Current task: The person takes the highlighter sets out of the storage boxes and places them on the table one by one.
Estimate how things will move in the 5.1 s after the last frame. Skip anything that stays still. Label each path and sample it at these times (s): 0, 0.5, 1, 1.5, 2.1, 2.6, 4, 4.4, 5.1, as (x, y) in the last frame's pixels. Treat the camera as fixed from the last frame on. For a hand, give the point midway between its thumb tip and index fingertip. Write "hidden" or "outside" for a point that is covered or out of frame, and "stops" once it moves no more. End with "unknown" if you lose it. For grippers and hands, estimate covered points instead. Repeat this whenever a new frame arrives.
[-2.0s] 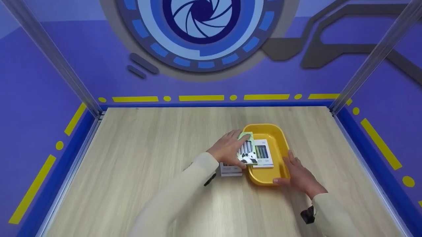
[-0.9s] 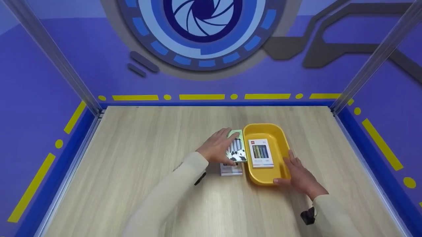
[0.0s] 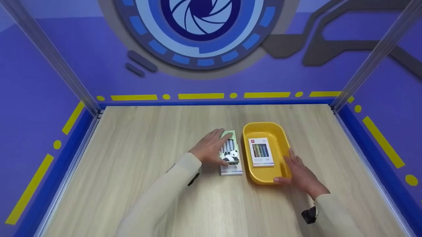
green panda highlighter pack: (228, 147) (224, 149) (220, 152) (216, 154) (211, 157) (209, 159) (206, 161) stops

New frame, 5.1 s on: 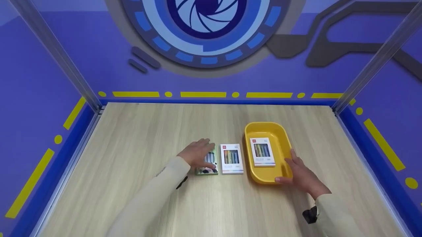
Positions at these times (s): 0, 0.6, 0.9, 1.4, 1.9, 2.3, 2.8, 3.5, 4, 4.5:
left hand: (217, 158) (223, 153) (227, 151) (232, 149) (235, 148) (239, 148) (244, 149) (251, 149) (254, 149) (258, 150)

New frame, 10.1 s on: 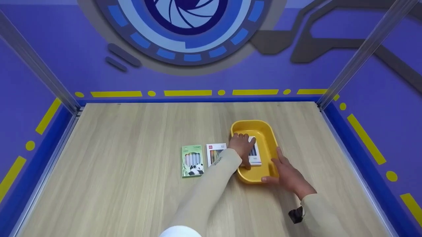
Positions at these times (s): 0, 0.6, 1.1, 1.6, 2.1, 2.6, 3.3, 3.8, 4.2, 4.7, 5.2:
white highlighter pack: (249, 151) (249, 150) (251, 149) (252, 149) (251, 148) (249, 148) (248, 149) (245, 148) (243, 149) (239, 149) (237, 150)
left hand: (254, 156) (254, 156) (257, 155) (257, 154) (257, 153) (255, 153) (254, 154) (251, 153) (250, 154) (245, 153) (244, 154)

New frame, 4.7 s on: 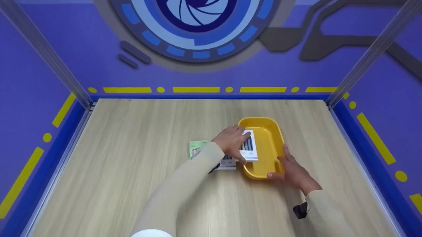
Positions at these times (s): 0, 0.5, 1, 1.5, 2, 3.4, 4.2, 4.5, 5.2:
white highlighter pack: (245, 145) (244, 146) (240, 146) (235, 145) (229, 145) (220, 148) (215, 150) (213, 151) (208, 151)
left hand: (252, 150) (250, 150) (247, 151) (241, 150) (235, 149) (226, 152) (221, 154) (219, 155) (214, 155)

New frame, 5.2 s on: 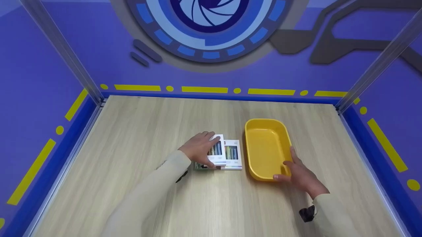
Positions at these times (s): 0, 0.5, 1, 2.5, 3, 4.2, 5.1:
white highlighter pack: (214, 150) (211, 150) (207, 151) (192, 151) (188, 151) (181, 155) (181, 155)
left hand: (221, 155) (217, 155) (212, 154) (199, 155) (194, 155) (188, 160) (188, 160)

